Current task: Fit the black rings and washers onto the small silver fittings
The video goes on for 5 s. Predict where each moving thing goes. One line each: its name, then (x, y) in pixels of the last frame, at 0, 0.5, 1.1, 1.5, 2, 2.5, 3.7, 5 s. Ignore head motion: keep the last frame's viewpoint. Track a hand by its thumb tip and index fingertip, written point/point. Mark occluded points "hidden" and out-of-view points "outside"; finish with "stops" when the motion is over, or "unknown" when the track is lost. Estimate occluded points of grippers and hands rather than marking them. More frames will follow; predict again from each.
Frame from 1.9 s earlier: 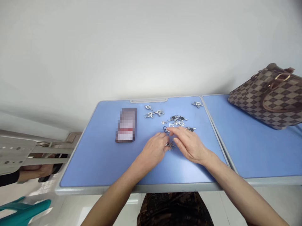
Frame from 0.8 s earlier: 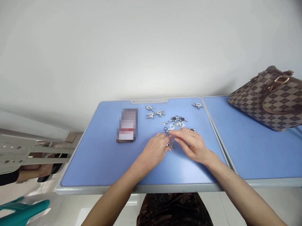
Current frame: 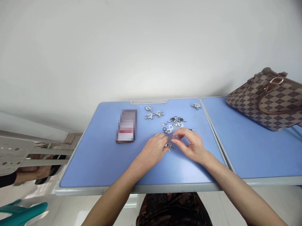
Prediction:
small silver fitting: (168, 146) (168, 146) (168, 146) (168, 146) (168, 146) (168, 146) (169, 147) (172, 151)
left hand: (169, 147)/(169, 147) (168, 147)/(168, 146) (169, 148)/(169, 145) (169, 148)/(168, 146) (165, 146)/(166, 149) (156, 143)/(164, 142) (168, 146)/(170, 144) (171, 150)/(172, 153)
right hand: (174, 141)/(174, 138) (182, 128)/(178, 127) (171, 135)/(169, 134) (171, 135)/(169, 135) (173, 134)/(170, 134) (174, 134)/(172, 134) (175, 138)/(172, 139) (179, 141)/(178, 143)

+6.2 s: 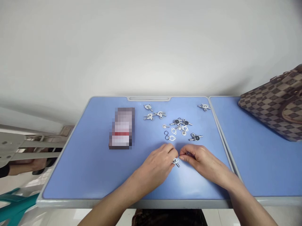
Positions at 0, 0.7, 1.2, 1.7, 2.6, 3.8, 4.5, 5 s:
small silver fitting: (176, 162) (177, 162) (176, 162) (176, 161) (174, 159) (172, 152) (172, 150) (170, 144)
left hand: (172, 161)/(175, 163) (172, 160)/(175, 163) (170, 162)/(175, 164) (171, 162)/(176, 163) (176, 163)/(176, 163) (173, 157)/(176, 157) (173, 155)/(176, 154) (172, 151)/(175, 148)
right hand: (182, 155)/(182, 160) (179, 157)/(181, 163) (177, 158)/(182, 162) (177, 158)/(185, 166) (177, 158)/(183, 162) (183, 160)/(182, 162) (197, 135)/(187, 141) (197, 132)/(199, 136)

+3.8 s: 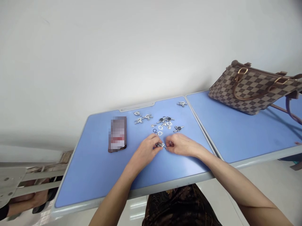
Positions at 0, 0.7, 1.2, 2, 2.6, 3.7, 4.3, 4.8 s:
small silver fitting: (161, 145) (161, 143) (159, 139) (160, 140) stops
small thin screwdriver: hidden hidden (177, 134) (173, 125) (163, 136) (160, 132) (162, 132) (159, 134)
left hand: (160, 147)/(163, 147) (160, 146)/(163, 145) (160, 143)/(162, 141) (161, 143)/(165, 141) stops
right hand: (169, 149)/(169, 150) (170, 123)/(167, 131) (174, 123)/(176, 125) (169, 126)/(171, 125) (165, 134)/(164, 134) (161, 134)/(159, 126) (164, 134)/(163, 131) (163, 136)/(157, 129)

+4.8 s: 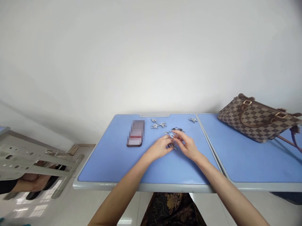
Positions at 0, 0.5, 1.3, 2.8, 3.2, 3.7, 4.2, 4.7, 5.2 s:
small thin screwdriver: (173, 137) (174, 138) (174, 136) (175, 128) (176, 129) (175, 132) (176, 136) stops
right hand: (176, 140)/(172, 133) (175, 139)/(173, 133) (177, 139)/(173, 131) (175, 131)/(172, 123) (175, 130)/(172, 123) (176, 135)/(172, 129) (180, 137)/(172, 132) (178, 137)/(174, 132) (176, 136)/(177, 136)

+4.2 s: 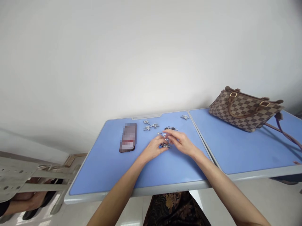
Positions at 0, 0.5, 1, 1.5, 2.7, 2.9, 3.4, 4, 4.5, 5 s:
right hand: (170, 137)/(163, 132) (169, 137)/(164, 133) (167, 136)/(168, 137) (166, 138)/(165, 137) (167, 135)/(166, 139) (167, 136)/(166, 139) (166, 136)/(162, 134) (167, 135)/(169, 137) (168, 136)/(162, 133) (167, 137)/(164, 135)

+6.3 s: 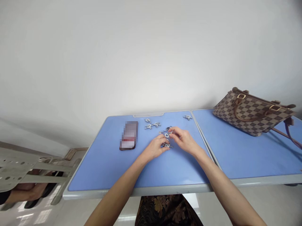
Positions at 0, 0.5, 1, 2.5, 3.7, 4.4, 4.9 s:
right hand: (172, 134)/(168, 132) (171, 136)/(166, 134) (165, 134)/(163, 131) (166, 131)/(169, 130) (167, 131)/(167, 132) (167, 134)/(168, 135) (170, 134)/(165, 132)

